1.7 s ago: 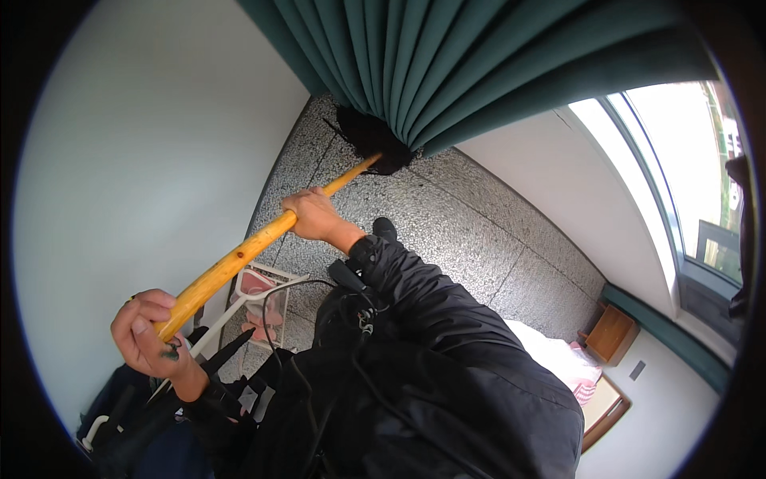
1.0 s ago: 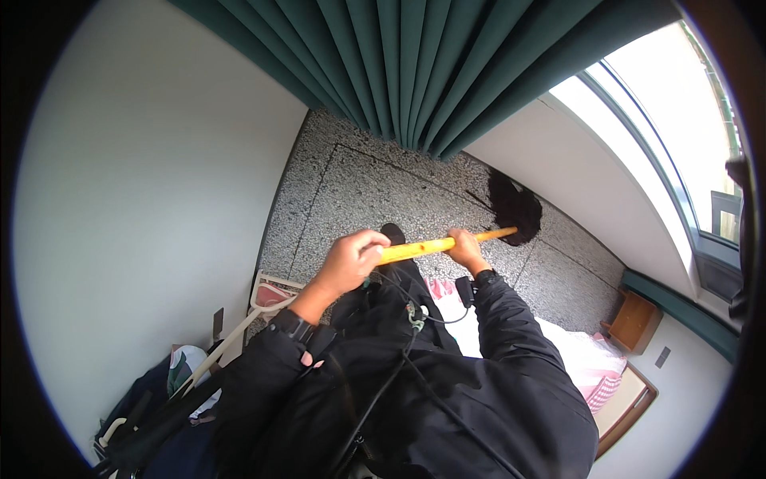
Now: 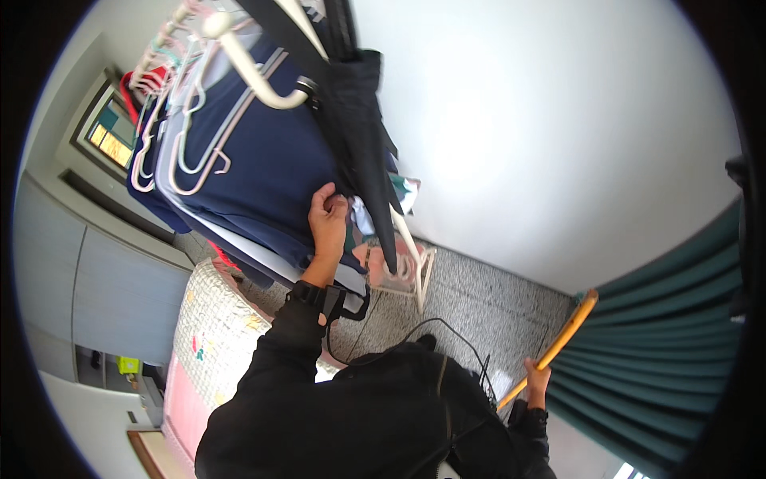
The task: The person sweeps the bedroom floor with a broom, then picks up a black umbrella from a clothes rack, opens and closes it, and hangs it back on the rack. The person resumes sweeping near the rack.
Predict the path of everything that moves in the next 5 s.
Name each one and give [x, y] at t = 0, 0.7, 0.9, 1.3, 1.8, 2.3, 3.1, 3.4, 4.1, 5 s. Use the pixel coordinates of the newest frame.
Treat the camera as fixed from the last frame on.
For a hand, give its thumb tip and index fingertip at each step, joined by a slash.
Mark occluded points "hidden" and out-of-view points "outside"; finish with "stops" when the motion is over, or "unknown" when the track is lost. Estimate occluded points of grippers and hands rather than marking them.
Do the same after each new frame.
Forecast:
mop with yellow wooden handle: [539, 366] [538, 370] [538, 369] [539, 371] [535, 374] [579, 384] [581, 337] [593, 309] [609, 257] [609, 257]
long black umbrella in sleeve: [363, 138] [363, 138] [363, 138] [363, 138] [363, 138] [363, 138] [363, 138] [363, 138] [363, 138] [430, 69]
patterned bag with black straps: [361, 220] [361, 220] [362, 217] [353, 221] [358, 221] [354, 222] [351, 225] [351, 229] [347, 233] [349, 223]
left hand: [344, 198]/[337, 185] [325, 129]/[326, 129] [305, 123]/[306, 130] [280, 94]/[282, 103] [298, 96]/[303, 87] [298, 105]/[302, 90] [267, 70]/[269, 78] [267, 80]/[274, 82] [268, 86]/[277, 87] [258, 61]/[263, 68]
right hand: [526, 359]/[529, 364] [529, 357]/[533, 362] [529, 358]/[533, 361] [529, 356]/[532, 359] [529, 352]/[531, 356] [571, 347]/[572, 353] [607, 299]/[611, 301] [608, 285]/[612, 284] [545, 238]/[548, 248] [412, 115]/[416, 86]

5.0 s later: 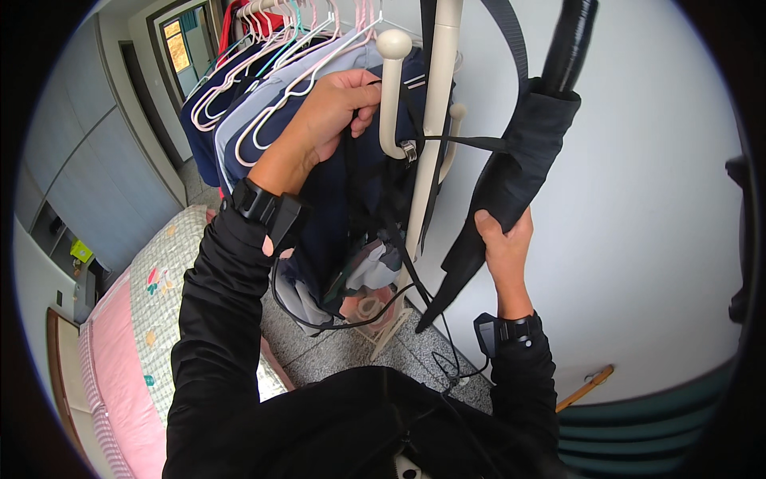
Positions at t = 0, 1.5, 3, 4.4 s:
long black umbrella in sleeve: [512, 180] [443, 133] [485, 185] [483, 228]
patterned bag with black straps: [365, 263] [345, 272] [380, 311] [368, 301]
left hand: [384, 88]/[385, 96] [363, 92]/[356, 100] [307, 249]/[309, 248] [354, 233]/[359, 225]
right hand: [481, 214]/[493, 188] [432, 119]/[436, 95] [475, 201]/[471, 176] [473, 247]/[479, 234]

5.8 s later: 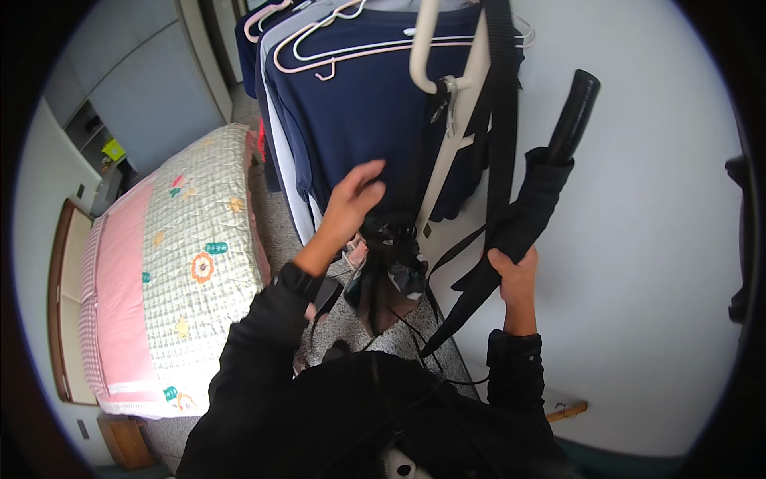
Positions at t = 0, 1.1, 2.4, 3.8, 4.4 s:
long black umbrella in sleeve: [527, 216] [466, 223] [514, 156] [521, 88] [471, 156]
patterned bag with black straps: [385, 273] [424, 311] [399, 302] [385, 270] [419, 280]
left hand: [376, 195]/[378, 175] [216, 40]/[230, 66] [381, 209]/[383, 208] outside [383, 150]/[388, 154]
right hand: [493, 251]/[501, 228] [456, 247]/[462, 224] [483, 198]/[493, 161] [511, 77]/[515, 59] [458, 177]/[474, 147]

